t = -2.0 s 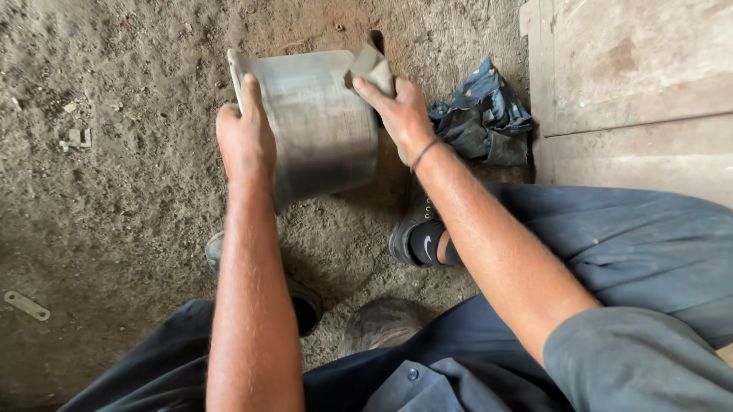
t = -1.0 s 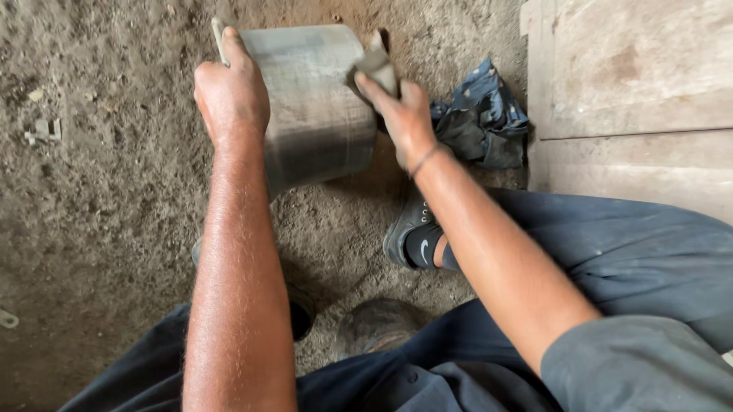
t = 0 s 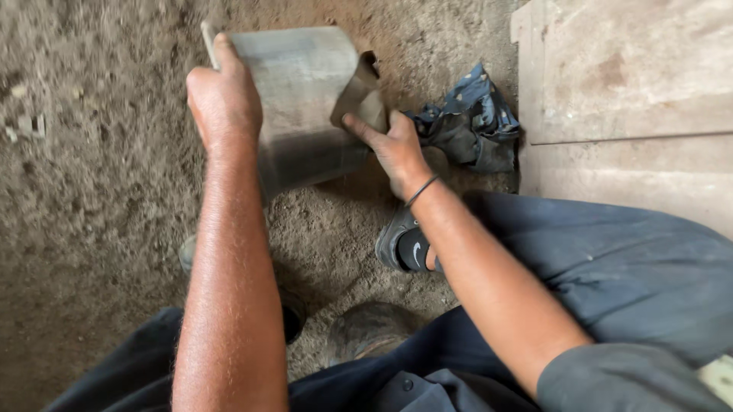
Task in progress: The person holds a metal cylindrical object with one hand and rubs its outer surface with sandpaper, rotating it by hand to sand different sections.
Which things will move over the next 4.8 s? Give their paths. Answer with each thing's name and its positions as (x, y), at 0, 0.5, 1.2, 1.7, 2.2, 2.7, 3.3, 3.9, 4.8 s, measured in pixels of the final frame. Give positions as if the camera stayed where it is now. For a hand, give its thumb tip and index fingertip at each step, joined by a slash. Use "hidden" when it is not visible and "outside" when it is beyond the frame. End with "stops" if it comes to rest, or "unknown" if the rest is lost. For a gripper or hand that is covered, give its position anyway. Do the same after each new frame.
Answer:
flanged metal cylinder: (298, 105) (305, 109) (310, 116) (312, 105) (307, 106) stops
piece of sandpaper: (360, 98) (352, 45) (344, 21) (413, 44) (304, 96) (307, 83) (292, 91) (308, 107) (287, 88)
left hand: (216, 41)/(238, 77) (225, 52)/(244, 89) (242, 84)/(250, 112) (238, 60)/(251, 93) (278, 52)/(253, 95) (285, 64)/(249, 94) (238, 59)/(250, 89) (237, 63)/(252, 91) (227, 64)/(253, 96)
right hand: (342, 120)/(351, 101) (332, 69)/(343, 61) (324, 30)/(338, 40) (404, 56)/(406, 47) (317, 114)/(309, 80) (311, 104)/(306, 76) (272, 91)/(267, 43) (292, 100)/(297, 45) (271, 80)/(263, 34)

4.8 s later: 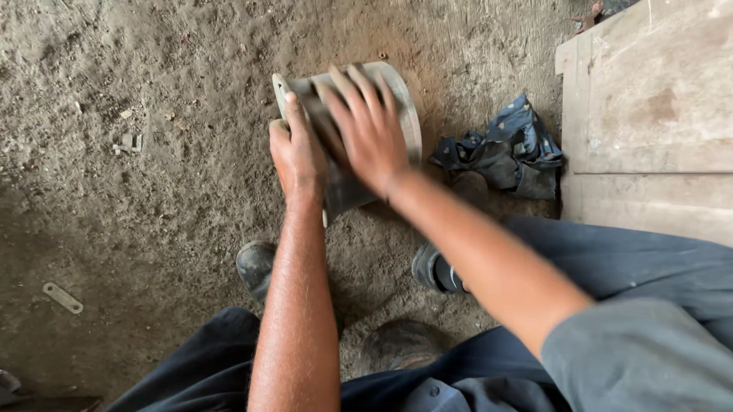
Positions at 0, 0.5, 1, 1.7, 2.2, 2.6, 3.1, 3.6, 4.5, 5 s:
piece of sandpaper: (337, 119) (323, 100) (317, 105) (348, 89) (351, 101) (356, 113) (356, 154) (349, 151) (339, 117) (317, 105)
left hand: (287, 98)/(305, 124) (280, 93)/(302, 121) (279, 89)/(299, 116) (281, 89)/(301, 120) (276, 84)/(298, 115) (281, 86)/(303, 119) (287, 98)/(302, 118) (279, 97)/(300, 128) stops
right hand: (324, 112)/(320, 72) (308, 91)/(315, 70) (307, 90)/(310, 73) (332, 83)/(339, 63) (336, 99)/(347, 66) (333, 79)/(354, 83) (338, 117)/(349, 114) (329, 138)/(338, 92) (316, 89)/(336, 87) (295, 83)/(319, 84)

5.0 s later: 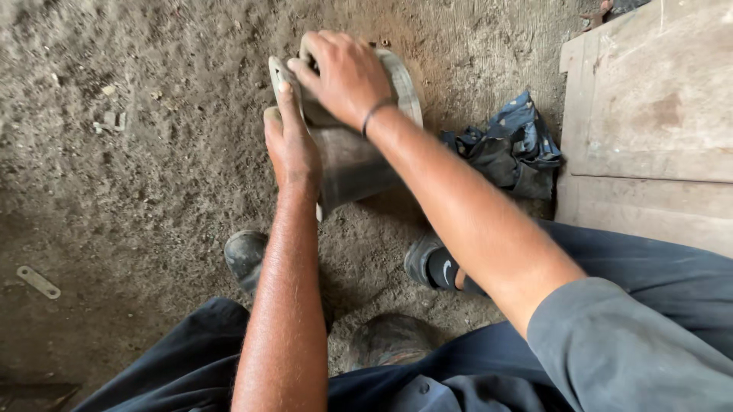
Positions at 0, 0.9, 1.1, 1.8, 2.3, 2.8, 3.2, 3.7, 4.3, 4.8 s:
flanged metal cylinder: (350, 133) (368, 124) (365, 128) (361, 122) (357, 127) (349, 133) (356, 125) (346, 121) (324, 115) (320, 119)
piece of sandpaper: (318, 96) (333, 159) (301, 69) (308, 133) (296, 107) (349, 102) (320, 163) (380, 122) (326, 120) (350, 114)
left hand: (281, 85)/(299, 109) (296, 110)/(327, 116) (297, 110)/(326, 123) (291, 122)/(317, 125) (286, 110)/(311, 125) (270, 108)/(305, 111) (278, 107)/(307, 128) (274, 107)/(304, 120) (230, 123)/(225, 137) (245, 84)/(237, 94)
right hand: (296, 73)/(321, 75) (308, 108)/(319, 103) (271, 41)/(291, 47) (291, 89)/(302, 94) (269, 66)/(291, 76) (325, 50)/(340, 59) (305, 124)/(314, 131) (367, 83)/(381, 93) (308, 82)/(319, 86) (349, 70)/(360, 77)

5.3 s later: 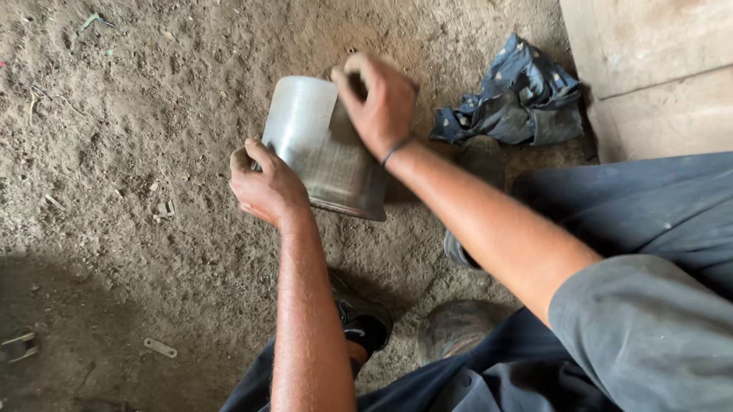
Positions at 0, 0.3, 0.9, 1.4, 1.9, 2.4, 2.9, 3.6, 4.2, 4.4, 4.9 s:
piece of sandpaper: (350, 114) (341, 162) (337, 133) (339, 160) (349, 147) (340, 147) (336, 143) (349, 143) (350, 141) (350, 103) (354, 101)
left hand: (246, 141)/(252, 145) (257, 138)/(259, 145) (254, 141)/(259, 148) (262, 142)/(269, 147) (270, 144)/(272, 145) (261, 141)/(264, 145) (262, 144)/(267, 149) (293, 147)/(287, 150) (304, 153)/(303, 153) (295, 151)/(295, 150) (293, 152)/(295, 151)
right hand: (334, 75)/(347, 80) (313, 126)/(324, 122) (318, 98)/(330, 96) (312, 132)/(325, 125) (315, 143)/(325, 136) (310, 140)/(319, 137) (312, 111)/(322, 105) (314, 142)/(323, 137) (322, 131)/(331, 128) (327, 76)/(343, 78) (330, 70)/(345, 73)

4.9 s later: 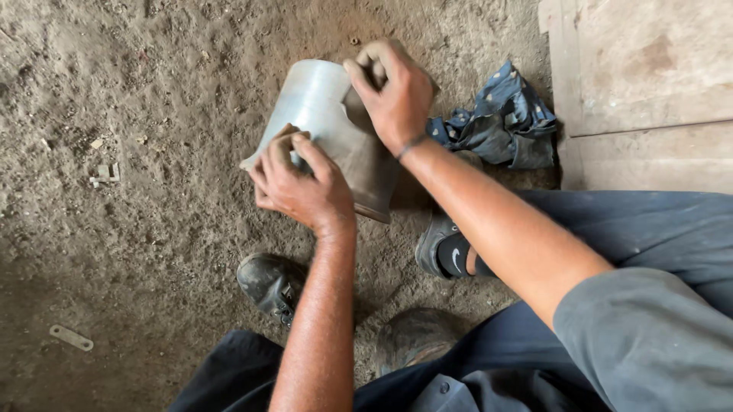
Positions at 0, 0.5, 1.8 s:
piece of sandpaper: (366, 98) (370, 120) (364, 96)
right hand: (349, 63)/(363, 70) (351, 93)/(366, 95) (346, 66)/(361, 71)

